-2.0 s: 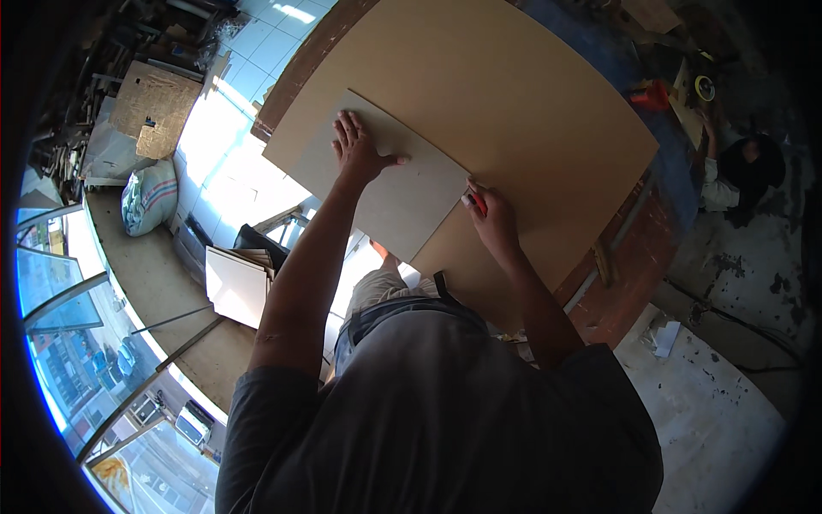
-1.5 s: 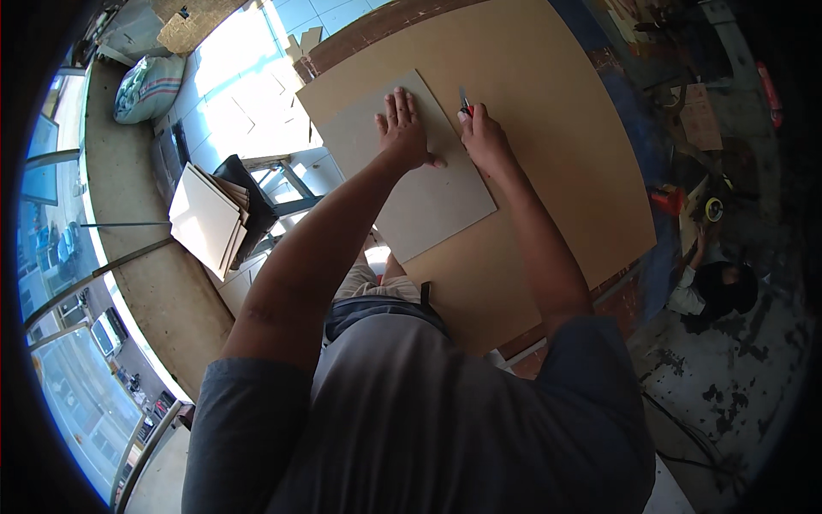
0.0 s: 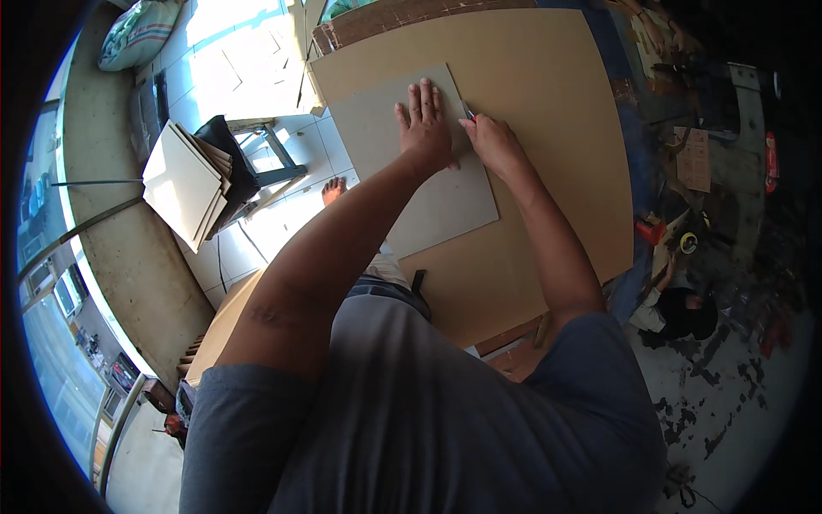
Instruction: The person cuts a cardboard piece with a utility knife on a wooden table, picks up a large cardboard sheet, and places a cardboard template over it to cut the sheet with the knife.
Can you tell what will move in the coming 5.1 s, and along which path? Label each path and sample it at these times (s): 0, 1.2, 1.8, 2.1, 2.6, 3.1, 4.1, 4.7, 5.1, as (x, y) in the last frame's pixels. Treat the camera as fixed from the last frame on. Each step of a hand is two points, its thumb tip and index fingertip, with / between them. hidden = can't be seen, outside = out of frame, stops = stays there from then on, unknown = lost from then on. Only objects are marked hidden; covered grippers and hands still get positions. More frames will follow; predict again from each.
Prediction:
red utility knife: (470, 116) (506, 229) (522, 193) (467, 89) (456, 77) (461, 94) (515, 192) (459, 75) (455, 75)
right hand: (465, 119)/(477, 131) (499, 235)/(512, 241) (512, 191)/(521, 206) (461, 92)/(473, 104) (450, 82)/(463, 92) (457, 101)/(469, 112) (508, 194)/(516, 210) (454, 79)/(465, 91) (450, 80)/(462, 90)

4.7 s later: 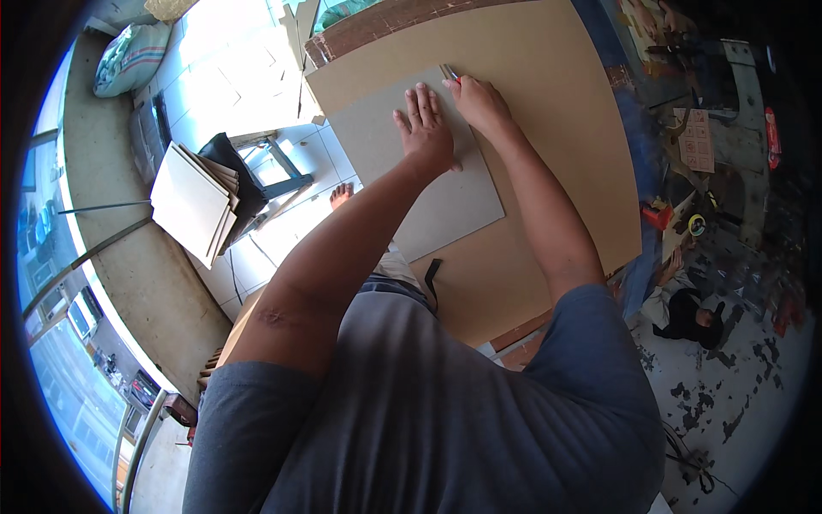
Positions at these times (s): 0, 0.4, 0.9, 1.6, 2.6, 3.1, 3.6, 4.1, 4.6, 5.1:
grey cardboard template: (419, 164) hidden hidden (421, 168) (420, 162) (417, 164) (409, 159) (400, 129) (404, 128) (405, 125)
red utility knife: (453, 76) (450, 77) (474, 126) (513, 231) (480, 248) (477, 250) (470, 241) (472, 213) (492, 210) (498, 200)
right hand: (449, 81)/(461, 91) (445, 82)/(459, 91) (470, 133)/(482, 141) (508, 236)/(519, 240) (470, 239)/(469, 229) (467, 239)/(468, 231) (456, 232)/(457, 228) (454, 208)/(457, 200) (475, 200)/(483, 197) (482, 190)/(487, 185)

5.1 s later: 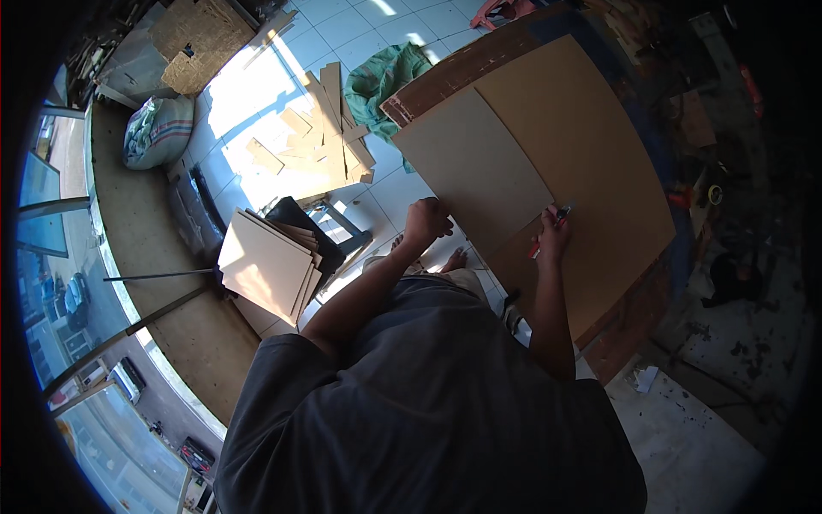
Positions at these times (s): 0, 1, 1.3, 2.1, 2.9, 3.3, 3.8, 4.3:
red utility knife: (559, 218) (554, 210) (549, 208) (481, 259) (485, 256) (513, 249) (513, 249) (499, 253)
left hand: (448, 208)/(449, 218) (402, 146)/(389, 132) stops
right hand: (545, 212)/(547, 208) (543, 203)/(551, 200) (538, 204)/(548, 201) (475, 262)/(482, 241) (476, 257)/(489, 237) (495, 241)/(510, 231) (493, 243)/(508, 233) (485, 251)/(498, 235)

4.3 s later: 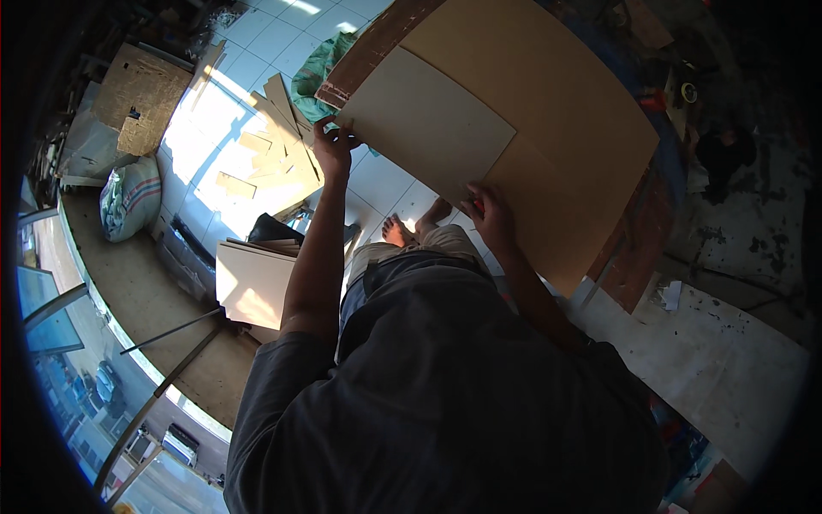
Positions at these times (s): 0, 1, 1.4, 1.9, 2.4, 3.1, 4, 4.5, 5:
red utility knife: (478, 203) (463, 208) (477, 205) (528, 144) (477, 86) (407, 54) (407, 57) (452, 84) (472, 82)
left hand: (349, 123)/(335, 119) (346, 122)/(333, 119) (347, 114)/(325, 109) (443, 121)/(401, 76) (448, 132)/(400, 81) (454, 130)/(404, 81) stops
right hand: (463, 204)/(472, 185) (455, 212)/(465, 194) (460, 207)/(473, 191) (525, 147)/(525, 154) (474, 85)/(480, 96) (405, 59)/(418, 64) (404, 61)/(419, 66) (450, 87)/(464, 92) (471, 86)/(485, 94)

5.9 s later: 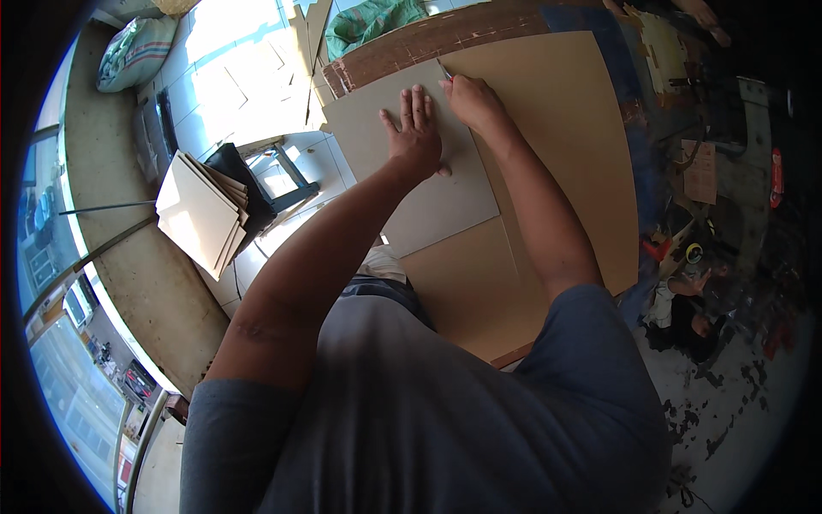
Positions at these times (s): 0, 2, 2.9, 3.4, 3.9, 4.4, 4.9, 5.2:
grey cardboard template: hidden (418, 159) (411, 147) (412, 140) (407, 136) (452, 131) (547, 138) (547, 138)
red utility knife: (448, 76) (503, 202) (481, 289) (437, 248) (437, 257) (528, 263) (559, 244) (561, 255)
right hand: (444, 82)/(454, 91) (501, 204)/(514, 214) (467, 285)/(464, 277) (436, 222)/(440, 223) (436, 232)/(437, 221) (511, 262)/(524, 263) (544, 249)/(563, 247) (545, 259)/(565, 262)

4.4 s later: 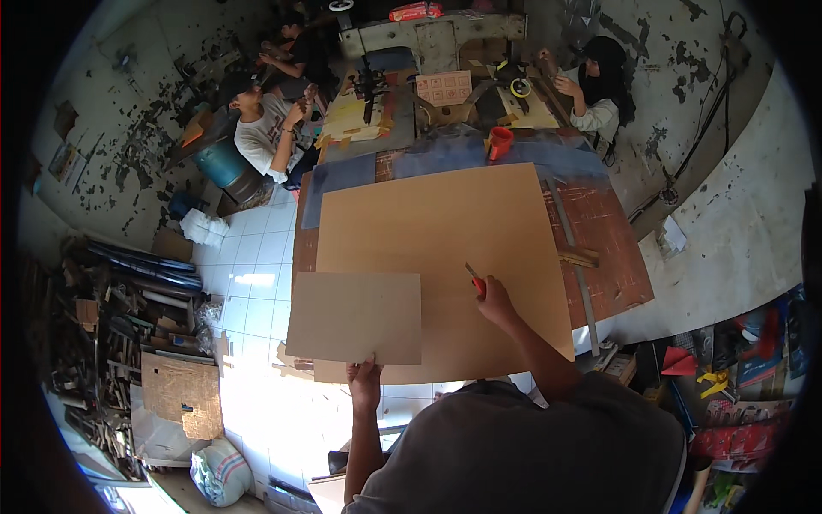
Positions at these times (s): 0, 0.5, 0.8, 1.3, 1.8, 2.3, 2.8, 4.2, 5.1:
grey cardboard template: (356, 317) (385, 251) stops
red utility knife: (478, 283) (472, 251) (477, 252) stops
long brown cardboard strip: (443, 342) (443, 342) (443, 342) (431, 341) (439, 363) (578, 402) (574, 411) (592, 377) (598, 378)
left hand: (371, 357)/(365, 352) (383, 326)/(388, 336) (354, 364)/(359, 370) (321, 367)/(311, 364) (326, 400)/(326, 398) (386, 394)/(387, 389) (372, 415)/(374, 414) (404, 382)/(405, 382) (404, 378)/(404, 380)
right hand: (478, 296)/(484, 283) (479, 262)/(480, 245) (484, 264)/(489, 246) (558, 319)/(571, 303) (589, 327)/(598, 330) (667, 411)/(677, 407) (617, 422)/(622, 422) (624, 381)/(623, 385) (631, 392)/(630, 396)

